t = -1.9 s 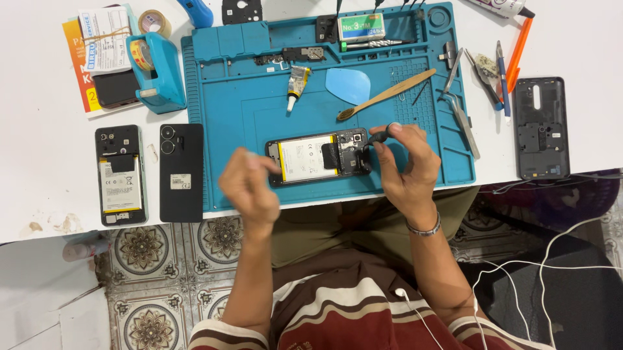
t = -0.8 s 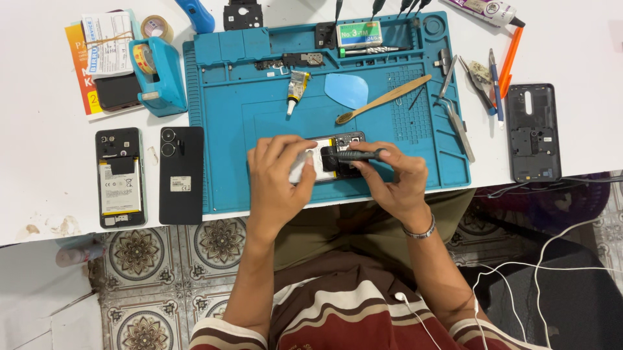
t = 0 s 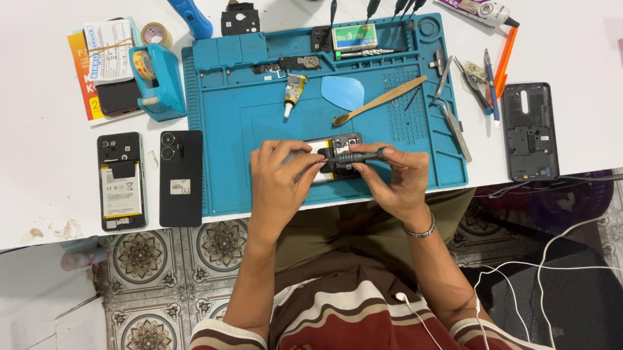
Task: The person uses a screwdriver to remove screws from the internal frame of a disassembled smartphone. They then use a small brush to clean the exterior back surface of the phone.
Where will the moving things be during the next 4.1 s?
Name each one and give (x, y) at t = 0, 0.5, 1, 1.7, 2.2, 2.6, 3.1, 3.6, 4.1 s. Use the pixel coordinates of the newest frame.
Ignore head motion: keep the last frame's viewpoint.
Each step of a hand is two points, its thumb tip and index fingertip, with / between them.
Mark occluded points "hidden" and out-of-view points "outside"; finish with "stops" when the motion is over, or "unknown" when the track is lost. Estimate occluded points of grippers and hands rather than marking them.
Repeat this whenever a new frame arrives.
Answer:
dark precision screwdriver: (354, 157) (390, 134) (377, 135) (368, 136) (361, 132) (364, 130) (357, 128) (364, 125) (373, 124)
left hand: (321, 165)/(320, 158) (323, 162)/(317, 146) (325, 166)/(316, 148) (327, 165)/(317, 149) (326, 163)/(317, 147) (326, 163)/(317, 147) (325, 162)/(318, 147) (326, 161)/(317, 147) (347, 186)/(316, 134)
right hand: (358, 167)/(387, 150) (388, 142)/(421, 128) (378, 142)/(402, 130) (371, 145)/(386, 131) (358, 148)/(370, 125) (361, 143)/(375, 119) (352, 135)/(367, 115) (355, 132)/(373, 112) (366, 131)/(388, 110)

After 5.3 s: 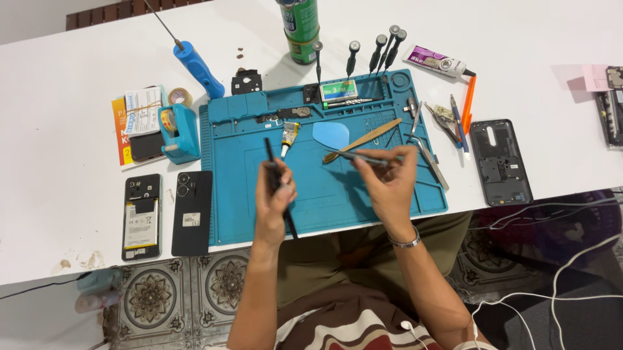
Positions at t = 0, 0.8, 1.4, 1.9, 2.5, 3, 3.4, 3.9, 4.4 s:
black smartphone with open back: (279, 187) (262, 190) (261, 192) (259, 191) (256, 198) (249, 200) (250, 199) (251, 194) (259, 184)
dark precision screwdriver: (368, 158) (337, 177) (332, 181) (327, 184) (323, 204) stops
wooden toothbrush: (364, 139) (364, 139) (364, 139) (364, 139) (358, 142) (327, 203) (322, 202) (320, 208) (323, 209)
left hand: (284, 185)/(286, 165) (231, 182)/(272, 165) (232, 183)/(271, 158) (226, 183)/(263, 157) (249, 196)/(260, 166) (214, 192)/(247, 168) (228, 188)/(257, 167) (231, 183)/(260, 165) (230, 180)/(263, 152)
right hand: (362, 159)/(384, 155) (332, 186)/(337, 171) (327, 187)/(331, 171) (329, 185)/(332, 169) (374, 152)/(375, 148) (333, 215)/(328, 200) (328, 216)/(327, 203) (328, 217)/(326, 204) (335, 201)/(333, 191)

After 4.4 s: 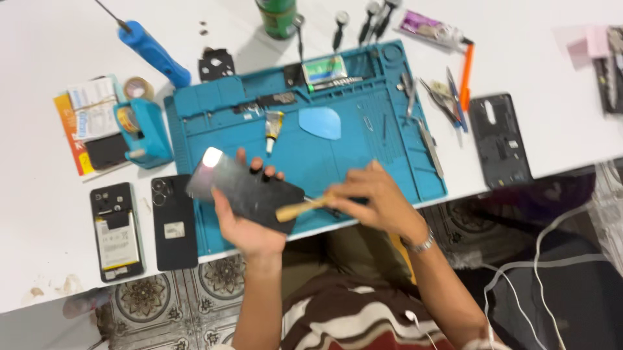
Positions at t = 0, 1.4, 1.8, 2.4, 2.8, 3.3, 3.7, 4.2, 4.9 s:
black smartphone with open back: (246, 191) (257, 193) (265, 198) (261, 194) (259, 194) (261, 191) (263, 192) (263, 192) (245, 198)
wooden toothbrush: (317, 203) (331, 193) (344, 199) (344, 221) (334, 220) (329, 201) (330, 191) (332, 192) (299, 200)
left hand: (212, 191)/(246, 152) (204, 199)/(260, 156) (211, 202)/(279, 163) (209, 209)/(279, 165) (208, 208)/(279, 164) (211, 201)/(274, 156) (214, 199)/(272, 159) (221, 190)/(270, 159) (210, 198)/(234, 169)
right hand: (332, 201)/(329, 189) (343, 194)/(346, 194) (356, 190)/(369, 198) (350, 191)/(376, 204) (346, 191)/(366, 203) (343, 180)/(363, 195) (343, 177)/(359, 193) (345, 177)/(361, 194) (313, 173)/(331, 186)

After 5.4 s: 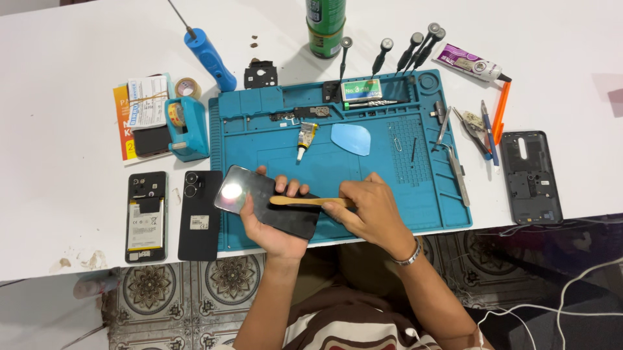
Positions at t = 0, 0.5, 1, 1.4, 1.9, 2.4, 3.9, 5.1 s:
black smartphone with open back: (268, 202) (270, 200) (270, 201) (269, 201) (266, 201) (266, 203) (255, 210) (266, 205)
wooden toothbrush: (311, 201) (315, 205) (318, 220) (316, 192) (309, 202) (312, 197) (337, 212) (333, 228)
left hand: (247, 195)/(263, 170) (252, 191)/(266, 165) (255, 193)/(265, 165) (225, 202)/(263, 163) (214, 208)/(259, 164) (212, 214)/(258, 168) (230, 220)/(249, 185) (241, 212)/(266, 187)
right hand: (325, 202)/(351, 208) (323, 208)/(354, 214) (325, 221)/(359, 223) (327, 197)/(328, 188) (329, 213)/(310, 201) (328, 208)/(315, 196) (350, 220)/(343, 210) (344, 232)/(339, 220)

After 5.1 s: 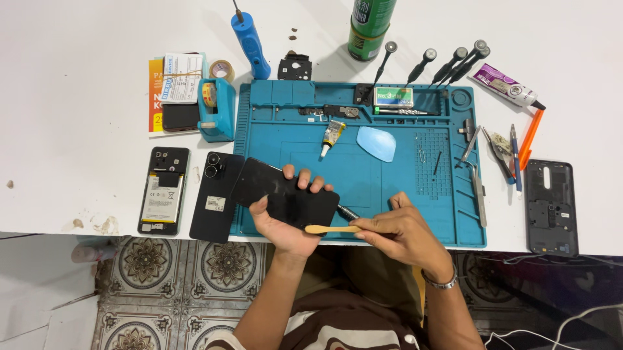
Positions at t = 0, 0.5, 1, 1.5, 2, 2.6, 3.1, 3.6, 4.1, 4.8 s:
wooden toothbrush: (348, 229) (342, 225) (333, 224) (335, 195) (322, 223) (324, 205) (327, 192) (309, 222) (318, 193) (305, 208)
left hand: (262, 199)/(289, 179) (265, 195)/(289, 180) (256, 192)/(290, 180) (231, 198)/(290, 174) (232, 194)/(290, 175) (235, 192)/(301, 176) (233, 193)/(297, 175) (234, 193)/(299, 177) (237, 191)/(302, 174) (240, 190)/(307, 174)
right hand: (358, 235)/(354, 223) (353, 231)/(350, 217) (342, 229)/(340, 217) (348, 208)/(341, 189) (339, 231)/(326, 221) (340, 218)/(328, 204) (340, 213)/(327, 196) (326, 232)/(315, 217) (329, 217)/(318, 202) (322, 226)/(312, 210)

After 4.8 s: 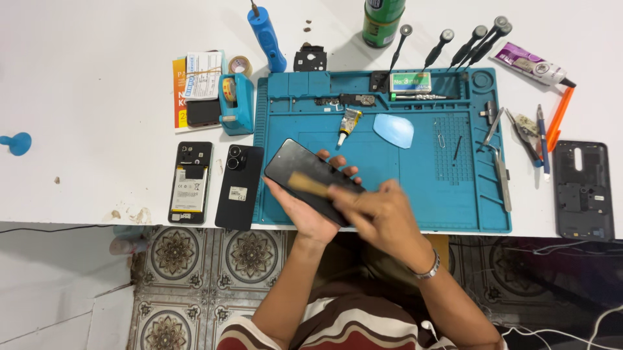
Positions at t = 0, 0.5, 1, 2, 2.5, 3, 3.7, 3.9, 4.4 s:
black smartphone with open back: (313, 183) (310, 184) (310, 182) (313, 189) (311, 186) (301, 184) (325, 183) (336, 184) (339, 176)
wooden toothbrush: (325, 192) (332, 166) (304, 200) (317, 178) (352, 178) (360, 171) (364, 165) (376, 170) (390, 160)
left hand: (262, 176)/(326, 158) (263, 176)/(322, 159) (260, 176)/(323, 167) (270, 170)/(333, 162) (258, 184)/(316, 157) (280, 178)/(295, 144) (344, 181)/(342, 145) (352, 185)/(355, 150) (330, 184)/(358, 147)
right hand: (342, 208)/(332, 192) (344, 189)/(333, 175) (323, 210)/(310, 195) (336, 190)/(324, 176) (357, 200)/(366, 162) (369, 181)/(375, 180) (370, 182)/(374, 178) (371, 186)/(374, 187) (380, 178)/(376, 183)

